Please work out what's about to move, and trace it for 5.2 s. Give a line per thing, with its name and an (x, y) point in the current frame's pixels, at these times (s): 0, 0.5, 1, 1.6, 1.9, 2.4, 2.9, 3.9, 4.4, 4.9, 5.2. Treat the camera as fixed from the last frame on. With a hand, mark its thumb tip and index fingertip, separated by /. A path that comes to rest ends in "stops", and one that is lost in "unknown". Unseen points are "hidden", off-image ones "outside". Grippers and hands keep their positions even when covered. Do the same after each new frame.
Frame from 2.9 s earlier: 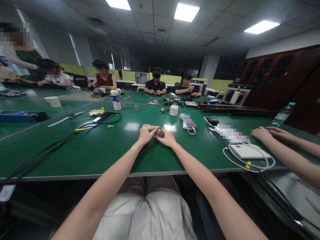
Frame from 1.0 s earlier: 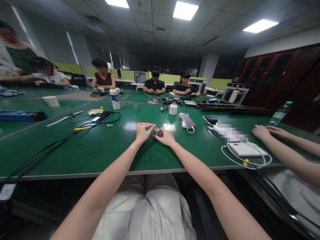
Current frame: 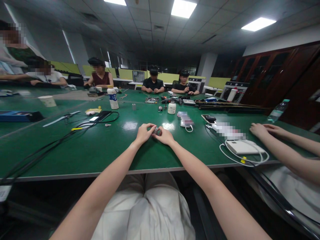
left hand: (155, 127)/(157, 127) (155, 126)/(155, 121) (155, 125)/(154, 120) (151, 128)/(150, 123) (156, 128)/(156, 122) (151, 131)/(155, 122) (158, 137)/(157, 133) stops
right hand: (152, 135)/(156, 133) (152, 136)/(156, 133) (152, 136)/(156, 133) (152, 135)/(156, 133) (152, 135)/(156, 133) (157, 134)/(153, 125) (160, 128)/(156, 126) (158, 123)/(157, 126) (161, 129)/(161, 129) (162, 132)/(162, 131) (158, 127)/(156, 126)

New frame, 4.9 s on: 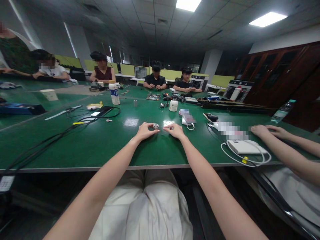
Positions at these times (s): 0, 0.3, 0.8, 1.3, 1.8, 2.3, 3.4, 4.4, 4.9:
right hand: (163, 129)/(164, 128) (159, 124)/(158, 123) (157, 124)/(156, 124) (157, 124)/(157, 123) (162, 133)/(162, 131) (158, 123)/(156, 123) (153, 124)/(155, 125) (162, 119)/(166, 126) (159, 122)/(158, 119)

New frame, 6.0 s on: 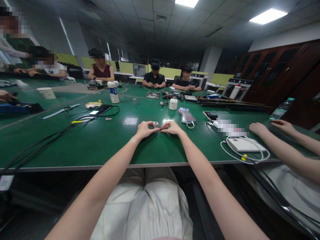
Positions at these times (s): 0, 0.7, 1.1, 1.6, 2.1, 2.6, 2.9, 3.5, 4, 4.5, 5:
right hand: (161, 133)/(161, 129) (157, 123)/(156, 119) (160, 117)/(161, 115) (160, 121)/(161, 117) (163, 133)/(161, 128) (158, 122)/(157, 118) (157, 123)/(155, 120) (157, 123)/(157, 118) (162, 131)/(161, 127) (160, 123)/(159, 118) (156, 123)/(155, 119)

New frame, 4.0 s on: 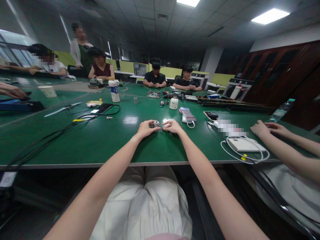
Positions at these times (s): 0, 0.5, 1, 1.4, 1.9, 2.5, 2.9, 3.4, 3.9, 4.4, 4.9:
right hand: (163, 131)/(162, 126) (160, 122)/(160, 118) (157, 122)/(156, 119) (157, 123)/(155, 119) (157, 122)/(157, 117) (163, 130)/(161, 126) (161, 122)/(160, 117) (157, 122)/(155, 118) (158, 119)/(158, 116) (157, 122)/(158, 116) (164, 134)/(163, 128)

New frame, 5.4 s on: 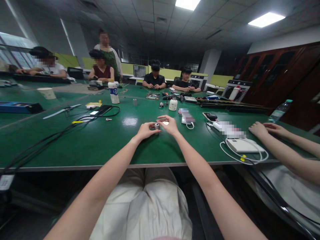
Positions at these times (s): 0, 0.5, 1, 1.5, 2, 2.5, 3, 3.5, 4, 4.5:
right hand: (157, 122)/(157, 119) (158, 120)/(160, 116) (161, 120)/(162, 115) (162, 132)/(160, 128) (158, 121)/(158, 119) (157, 123)/(154, 122) (157, 124)/(154, 123) (156, 121)/(156, 118) (156, 119)/(155, 116) (155, 124)/(156, 116)

